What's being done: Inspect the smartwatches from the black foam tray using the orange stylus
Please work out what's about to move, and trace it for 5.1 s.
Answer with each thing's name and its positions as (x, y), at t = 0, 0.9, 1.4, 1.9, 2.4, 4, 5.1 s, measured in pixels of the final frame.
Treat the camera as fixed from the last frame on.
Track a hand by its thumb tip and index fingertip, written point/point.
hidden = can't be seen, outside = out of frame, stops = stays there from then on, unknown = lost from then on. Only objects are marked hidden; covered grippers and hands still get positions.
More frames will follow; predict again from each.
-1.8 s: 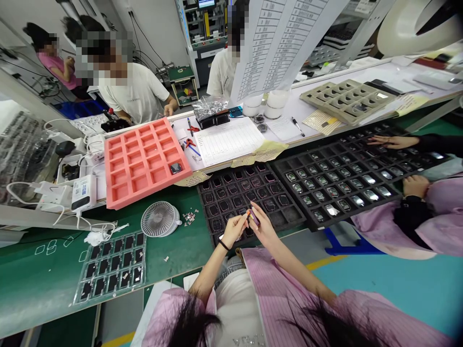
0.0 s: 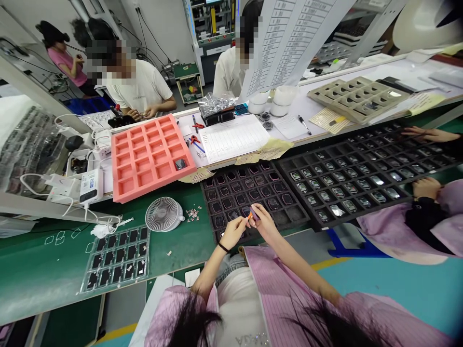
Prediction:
orange stylus: (248, 219) (244, 213) (195, 210) (211, 222) (237, 224) (200, 217) (226, 218)
purple smartwatch: (254, 214) (253, 213) (252, 226) hidden hidden hidden hidden
purple smartwatch: hidden hidden (238, 231) (237, 234) (241, 219) hidden hidden
purple smartwatch: hidden hidden hidden hidden hidden (242, 223) (230, 213)
left hand: (248, 218)/(249, 228) (247, 212)/(245, 223) (198, 208)/(199, 215) (211, 224)/(214, 226) (237, 223)/(239, 232) (206, 213)/(206, 222) (223, 220)/(227, 230)
right hand: (252, 207)/(251, 208) (250, 207)/(250, 212) (250, 224)/(251, 224) (233, 233)/(238, 233) (238, 212)/(239, 212) (237, 221)/(238, 221) (225, 207)/(225, 208)

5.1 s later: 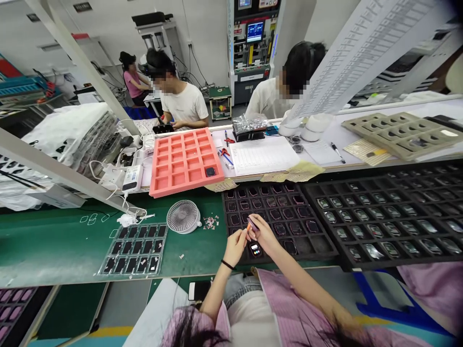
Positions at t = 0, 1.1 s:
right hand: (250, 218)/(249, 219) (253, 217)/(257, 227)

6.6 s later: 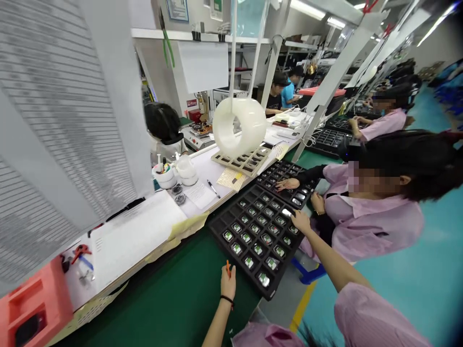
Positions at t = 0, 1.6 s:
orange stylus: (229, 269) outside
black foam tray of smartwatches: (258, 234) (194, 328)
left hand: (235, 261)/(232, 263) outside
right hand: (289, 212)/(292, 208) (244, 288)/(242, 282)

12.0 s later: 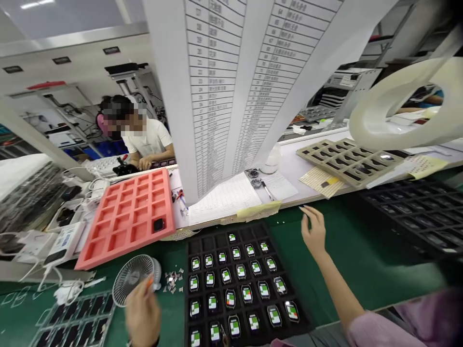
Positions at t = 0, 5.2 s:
black foam tray of smartwatches: (239, 287) (244, 276)

